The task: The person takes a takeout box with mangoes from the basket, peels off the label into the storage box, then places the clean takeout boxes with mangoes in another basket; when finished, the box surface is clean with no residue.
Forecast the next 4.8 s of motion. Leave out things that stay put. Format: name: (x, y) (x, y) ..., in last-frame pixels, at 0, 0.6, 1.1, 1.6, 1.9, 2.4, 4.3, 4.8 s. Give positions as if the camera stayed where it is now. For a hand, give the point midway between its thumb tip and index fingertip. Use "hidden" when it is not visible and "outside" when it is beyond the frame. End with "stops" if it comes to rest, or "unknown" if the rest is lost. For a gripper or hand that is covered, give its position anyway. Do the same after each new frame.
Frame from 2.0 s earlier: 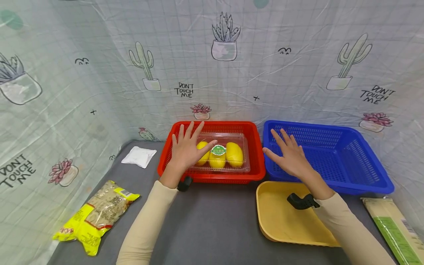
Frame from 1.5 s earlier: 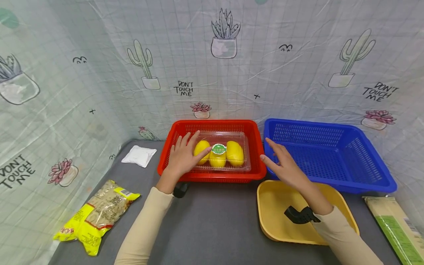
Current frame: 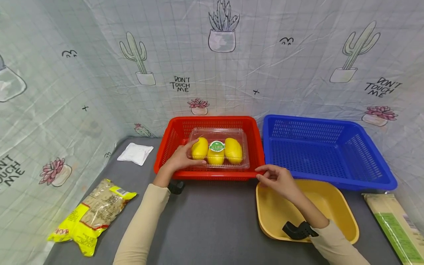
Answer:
clear plastic takeout box with three mangoes: (217, 149) (218, 148) (218, 147) (218, 145) (218, 140) (221, 135) (223, 193) (213, 213)
round green and white sticker label: (217, 146) (218, 146) (218, 144) (218, 142) (218, 138) (219, 133) (220, 194) (209, 215)
left hand: (200, 151) (197, 154) (196, 154) (195, 152) (195, 150) (195, 148) (181, 207) (169, 224)

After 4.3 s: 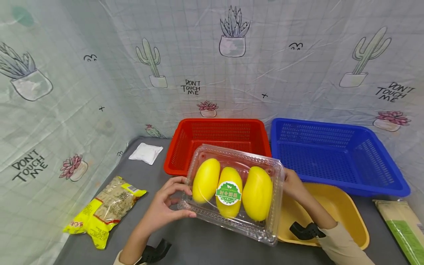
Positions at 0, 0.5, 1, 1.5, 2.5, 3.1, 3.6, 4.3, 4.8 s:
clear plastic takeout box with three mangoes: (231, 192) (221, 211) (212, 221) (210, 222) (214, 215) stops
round green and white sticker label: (229, 194) (217, 214) (208, 228) (208, 226) (213, 213) stops
left hand: (190, 204) (178, 220) (169, 230) (172, 233) (180, 228) stops
right hand: (269, 176) (263, 177) (263, 177) (263, 177) (263, 177) (261, 177) (247, 183) (226, 199) (215, 209)

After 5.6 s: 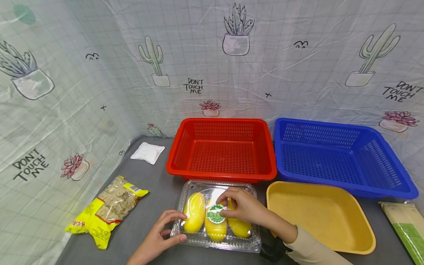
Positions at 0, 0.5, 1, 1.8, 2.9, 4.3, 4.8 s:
round green and white sticker label: (216, 214) (216, 216) (216, 217) (218, 217) (256, 199) (284, 225) (285, 224)
right hand: (217, 211) (220, 211) (220, 212) (224, 213) (265, 198) (288, 221) (287, 220)

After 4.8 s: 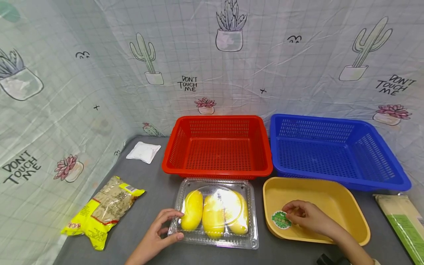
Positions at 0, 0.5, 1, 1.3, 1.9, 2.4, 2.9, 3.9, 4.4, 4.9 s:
clear plastic takeout box with three mangoes: (214, 213) (214, 212) (215, 212) (215, 212) (215, 211) (215, 213) (217, 216) (219, 212) (226, 203) (242, 193)
left hand: (181, 224) (181, 221) (178, 212) (179, 209) (181, 208) (181, 207) (182, 213) (176, 208) (184, 198) (199, 188)
right hand: (283, 216) (288, 213) (307, 205) (319, 198) (352, 186) (365, 183) (368, 180) (372, 181) stops

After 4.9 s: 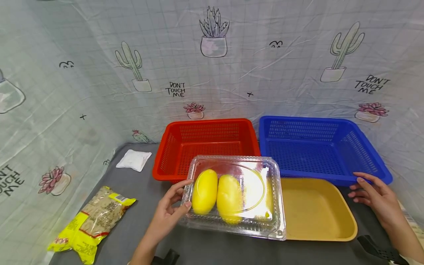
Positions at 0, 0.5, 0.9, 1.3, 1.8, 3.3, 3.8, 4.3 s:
clear plastic takeout box with three mangoes: (232, 196) (245, 183) (258, 176) (270, 172) (284, 168) (308, 141) stops
left hand: (189, 193) (203, 182) (216, 174) (228, 168) (243, 162) (273, 139) (275, 135) (285, 136)

